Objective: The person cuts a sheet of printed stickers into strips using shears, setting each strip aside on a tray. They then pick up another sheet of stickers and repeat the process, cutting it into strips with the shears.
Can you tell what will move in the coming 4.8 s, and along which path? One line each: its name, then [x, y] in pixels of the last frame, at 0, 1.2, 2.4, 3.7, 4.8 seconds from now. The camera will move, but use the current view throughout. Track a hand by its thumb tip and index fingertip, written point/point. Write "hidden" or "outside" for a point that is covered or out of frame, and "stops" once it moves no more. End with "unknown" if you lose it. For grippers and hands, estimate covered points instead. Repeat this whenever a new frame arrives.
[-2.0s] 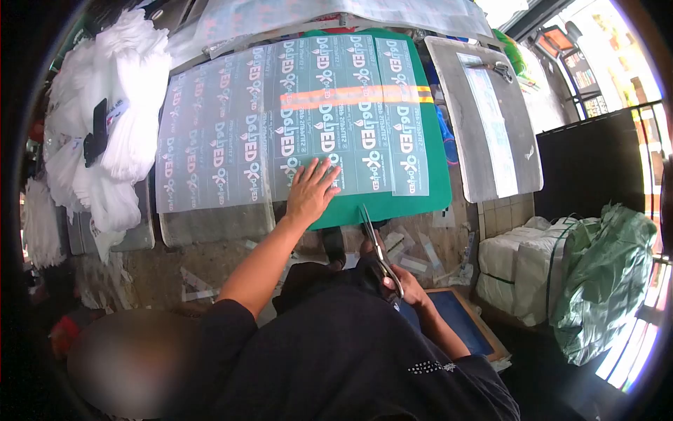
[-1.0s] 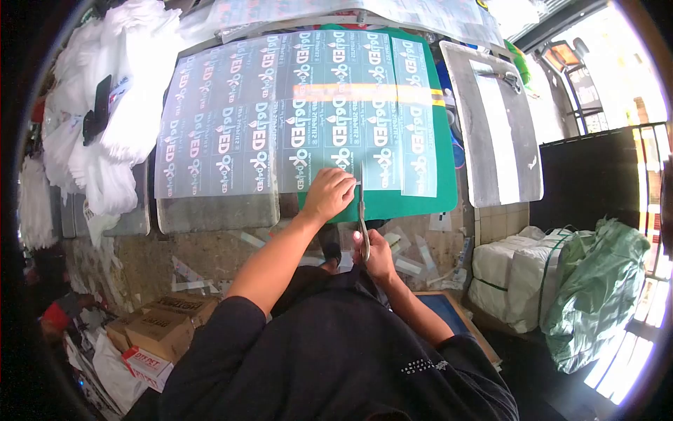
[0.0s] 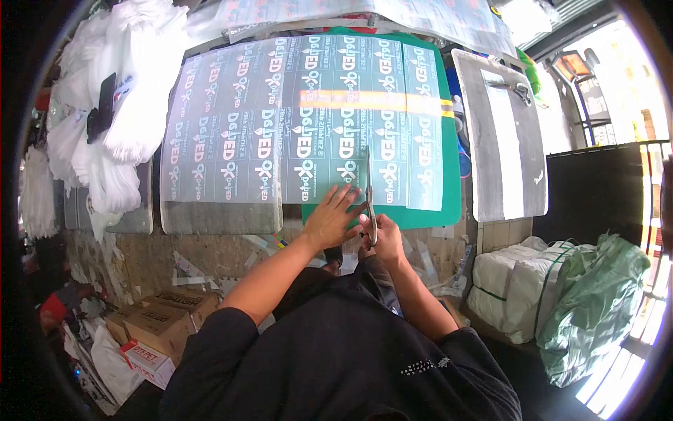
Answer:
large metal shears: [370, 204] [370, 175] [371, 119] [370, 86] [371, 67]
right hand: [361, 213]/[365, 222] [361, 179]/[365, 191] [364, 121]/[366, 138] [362, 83]/[363, 100] [361, 67]/[364, 84]

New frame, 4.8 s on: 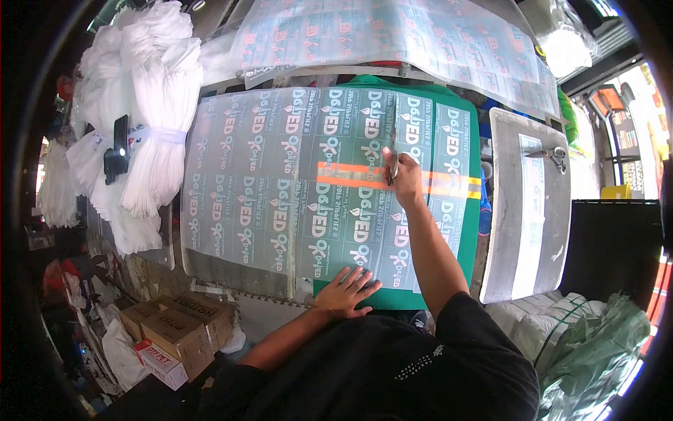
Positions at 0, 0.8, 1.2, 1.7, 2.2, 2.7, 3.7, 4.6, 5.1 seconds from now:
large metal shears: [395, 144] [438, 207] [505, 310] [508, 319] [518, 303] [459, 327] [374, 316] [372, 308] [372, 296]
large printed sticker sheet: [301, 179] [290, 177] [290, 177] [290, 177] [282, 182] [300, 182] [301, 187] [300, 196] [298, 195]
printed sticker strip: [408, 189] [408, 189] [411, 180] [448, 199] stops
left hand: [372, 308]/[379, 282] [377, 309]/[385, 281] [402, 270]/[404, 250] [436, 296]/[448, 272] [393, 275]/[376, 249] [380, 278]/[367, 253] [358, 287]/[353, 260] [364, 295]/[361, 296] [359, 298]/[358, 297]
right hand: [384, 146]/[387, 162] [425, 216]/[428, 223] [490, 316]/[483, 321] [495, 326]/[490, 332] [506, 315]/[503, 319] [452, 335]/[456, 331] [366, 328]/[368, 326] [362, 321]/[369, 322] [362, 307]/[367, 310]

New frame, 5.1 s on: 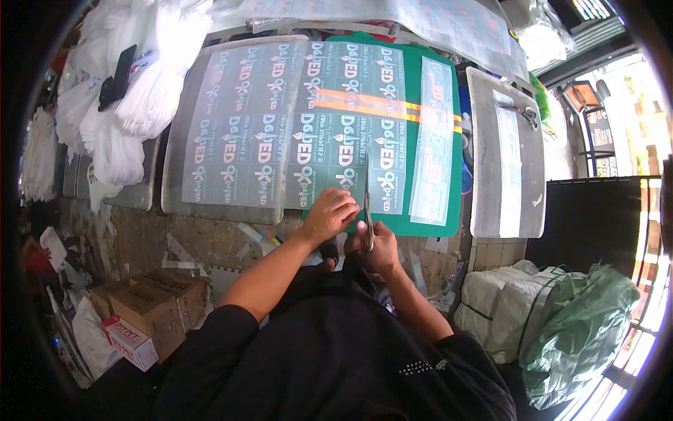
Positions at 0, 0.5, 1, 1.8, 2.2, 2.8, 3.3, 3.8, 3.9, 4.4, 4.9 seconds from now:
large metal shears: [368, 210] [366, 204] [366, 198] [368, 172] [368, 156] [370, 120] [370, 105] [370, 97] [371, 96] [372, 84] [371, 78]
left hand: [356, 211]/[356, 206] [354, 231]/[358, 211] [358, 234]/[366, 204] [365, 233]/[362, 206] [365, 234]/[367, 204] stops
right hand: [359, 219]/[362, 230] [359, 212]/[359, 222] [358, 204]/[359, 215] [359, 178]/[362, 192] [359, 163]/[364, 177] [363, 123]/[365, 140] [363, 108]/[365, 125] [364, 96]/[365, 113] [364, 95]/[365, 112] [364, 83]/[364, 100] [362, 78]/[364, 95]

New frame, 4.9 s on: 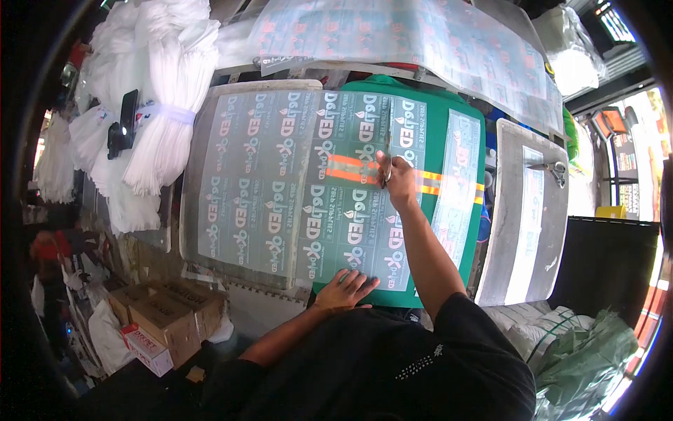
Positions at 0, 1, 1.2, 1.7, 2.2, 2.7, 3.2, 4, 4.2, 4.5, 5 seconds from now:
large metal shears: [388, 148] [389, 131] [403, 153] [485, 333] [510, 313] [504, 293] [463, 299] [364, 324] [359, 317] [360, 316] [361, 305]
large printed sticker sheet: [308, 179] [304, 178] [291, 180] [291, 180] [291, 180] [294, 186] [325, 192] [324, 208] [320, 212] [318, 212] [314, 216]
printed sticker strip: hidden [403, 198] [403, 198] [404, 187] [448, 212] [453, 224] stops
left hand: [370, 303]/[377, 279] [370, 307]/[376, 281] [370, 310]/[377, 285] [401, 266]/[404, 245] [442, 291]/[453, 269] [389, 271]/[373, 250] [383, 286]/[377, 256] [350, 289]/[352, 257] [351, 293]/[357, 271] [357, 288]/[359, 286] [353, 294]/[355, 292]
right hand: [377, 150]/[379, 165] [378, 128]/[383, 147] [387, 168]/[393, 180] [467, 341]/[464, 345] [498, 324]/[493, 328] [494, 307]/[493, 308] [451, 317]/[455, 317] [355, 347]/[352, 341] [348, 331]/[354, 314] [348, 328]/[354, 329] [350, 312]/[354, 317]

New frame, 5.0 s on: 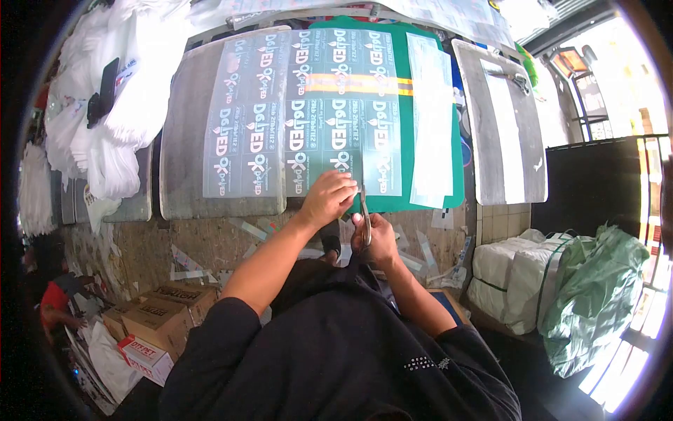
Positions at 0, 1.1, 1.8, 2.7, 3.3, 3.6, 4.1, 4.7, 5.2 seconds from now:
large metal shears: [364, 205] [362, 185] [362, 165] [363, 144] [361, 137] [362, 135] [362, 122] [361, 101] [361, 86]
left hand: [353, 192]/[355, 188] [356, 220]/[367, 185] [361, 219]/[360, 189] [363, 219]/[364, 188] [364, 219]/[363, 189] [364, 217]/[364, 188] stops
right hand: [354, 213]/[359, 225] [352, 195]/[357, 207] [353, 173]/[357, 187] [354, 150]/[359, 166] [352, 142]/[358, 157] [352, 142]/[359, 159] [352, 127]/[358, 145] [351, 105]/[357, 122] [351, 90]/[356, 106]

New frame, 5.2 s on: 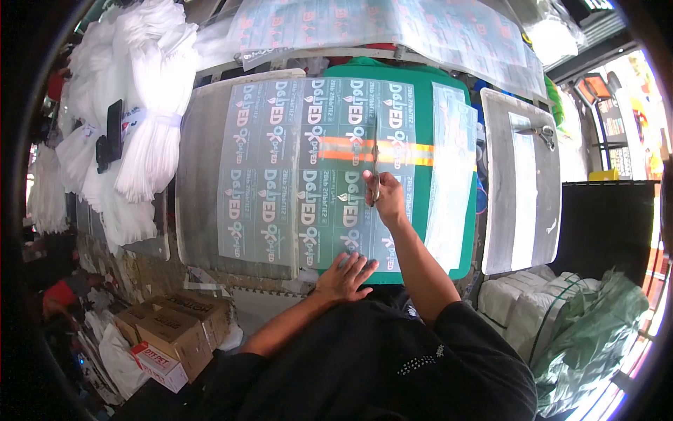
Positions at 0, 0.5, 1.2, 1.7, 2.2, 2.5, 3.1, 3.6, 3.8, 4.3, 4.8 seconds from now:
large metal shears: [376, 162] [377, 147] [377, 133] [379, 128] [382, 112] [432, 180] [494, 278] [518, 266] [516, 260] [487, 255] [451, 256]
large printed sticker sheet: [314, 168] [314, 167] [315, 167] [316, 167] [314, 167] [295, 173] [295, 173] [295, 173] [295, 173] [306, 172] [327, 180]
printed sticker strip: hidden hidden hidden hidden [395, 173] [395, 173] [416, 149] [458, 203] [466, 202] stops
left hand: [370, 288]/[375, 262] [370, 285]/[375, 262] [369, 284]/[375, 262] [370, 285]/[376, 262] [372, 286]/[377, 262] [382, 289]/[383, 257] [435, 233]/[436, 210] [447, 275]/[458, 251] [445, 281]/[450, 253] [377, 256]/[367, 237] [388, 266]/[380, 237]
right hand: [365, 169]/[370, 182] [367, 151]/[369, 165] [369, 134]/[369, 150] [369, 128]/[370, 144] [374, 111]/[375, 128] [420, 190]/[420, 203] [482, 288]/[473, 289] [509, 278]/[505, 281] [510, 271]/[504, 273] [479, 266]/[477, 268] [441, 275]/[443, 277]

